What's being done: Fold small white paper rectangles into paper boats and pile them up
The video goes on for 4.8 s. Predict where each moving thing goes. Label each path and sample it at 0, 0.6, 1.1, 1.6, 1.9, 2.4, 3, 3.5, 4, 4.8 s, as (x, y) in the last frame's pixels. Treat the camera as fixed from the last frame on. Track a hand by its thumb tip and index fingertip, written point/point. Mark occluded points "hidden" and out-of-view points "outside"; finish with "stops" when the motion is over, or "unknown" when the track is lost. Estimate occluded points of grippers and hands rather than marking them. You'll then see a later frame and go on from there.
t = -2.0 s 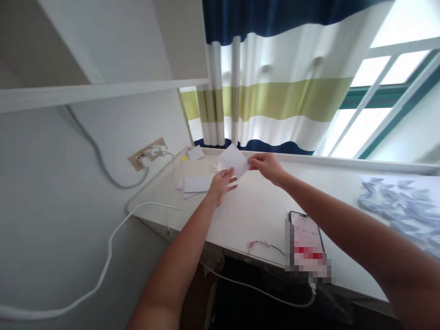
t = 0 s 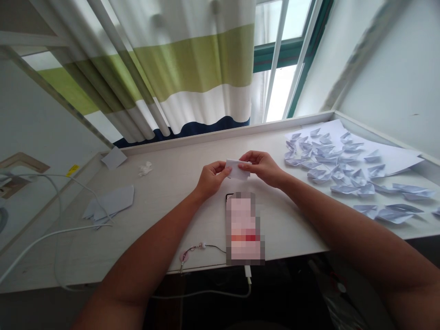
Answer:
left hand: (235, 168)/(234, 168) (237, 167)/(232, 168) (234, 169)/(231, 172) (237, 168)/(232, 177) (234, 165)/(231, 175) (231, 161)/(228, 173) (231, 162)/(226, 170) (229, 165)/(230, 166) stops
right hand: (237, 166)/(240, 163) (238, 160)/(241, 163) (236, 161)/(240, 165) (239, 156)/(239, 164) (236, 159)/(240, 171) (231, 163)/(245, 179) (235, 161)/(237, 165) (239, 166)/(237, 165) (234, 167)/(235, 173) (240, 154)/(239, 170)

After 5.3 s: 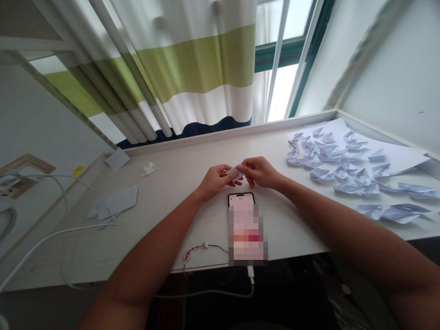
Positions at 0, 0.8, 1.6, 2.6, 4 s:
left hand: (243, 173)/(238, 174) (236, 164)/(236, 170) (243, 173)/(243, 170) (240, 167)/(241, 173) (245, 171)/(236, 173)
right hand: (234, 167)/(244, 176) (236, 169)/(231, 162) (234, 171)/(234, 167) (234, 173)/(235, 172) (236, 169)/(239, 171)

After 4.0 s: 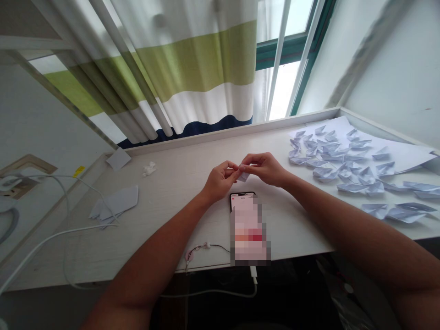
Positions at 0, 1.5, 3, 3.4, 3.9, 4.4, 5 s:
small white folding paper: (243, 174) (239, 169) (237, 163) (237, 165) (239, 167) stops
left hand: (247, 170)/(238, 172) (238, 162)/(233, 162) (235, 161)/(235, 164) (236, 160)/(233, 164) (237, 162)/(235, 166) (239, 164)/(237, 166) (238, 163)/(235, 170)

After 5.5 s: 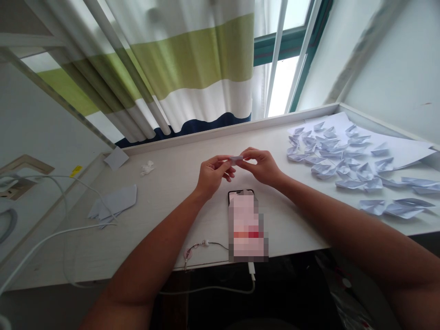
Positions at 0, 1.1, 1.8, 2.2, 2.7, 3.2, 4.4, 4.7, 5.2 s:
small white folding paper: (236, 159) (239, 160) (239, 158) (238, 160) (236, 164) (235, 164) (234, 170) stops
left hand: (234, 159)/(234, 159) (243, 167)/(239, 162) (240, 163)/(235, 164) (239, 163)/(235, 169) (234, 161)/(232, 159) (237, 163)/(234, 159) (237, 166)/(232, 166) (238, 165)/(235, 166) (239, 167)/(236, 170)
right hand: (233, 163)/(236, 165) (235, 163)/(243, 161) (237, 159)/(242, 166) (237, 160)/(237, 162) (237, 163)/(240, 165) (234, 171)/(239, 164) (233, 168)/(238, 168) (233, 169)/(238, 168) (232, 172)/(238, 171)

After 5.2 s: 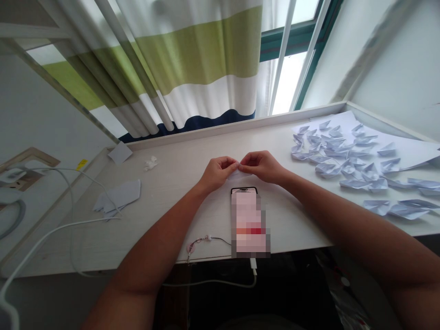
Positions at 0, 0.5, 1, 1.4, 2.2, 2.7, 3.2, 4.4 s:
small white folding paper: (238, 171) (234, 167) (233, 165) (238, 153) (242, 157) (235, 156) stops
left hand: (243, 164)/(239, 167) (239, 159)/(233, 161) (238, 158)/(233, 159) (240, 162)/(235, 154) (237, 156)/(237, 157) (240, 162)/(237, 154) (243, 164)/(241, 153) (240, 161)/(240, 154)
right hand: (235, 169)/(241, 168) (236, 173)/(233, 170) (236, 167)/(238, 168) (241, 156)/(244, 158) (240, 162)/(237, 154) (241, 159)/(238, 158) stops

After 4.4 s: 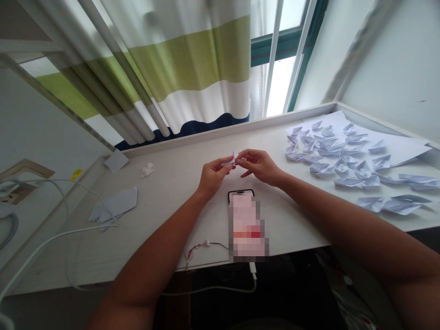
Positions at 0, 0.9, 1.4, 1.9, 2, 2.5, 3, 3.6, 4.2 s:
left hand: (235, 164)/(235, 157) (234, 162)/(234, 159) (234, 161)/(233, 161) (232, 159)/(231, 159) (233, 159)/(231, 160) (236, 163)/(232, 164) (237, 164)/(231, 163) (235, 161)/(229, 167) (233, 159)/(228, 161)

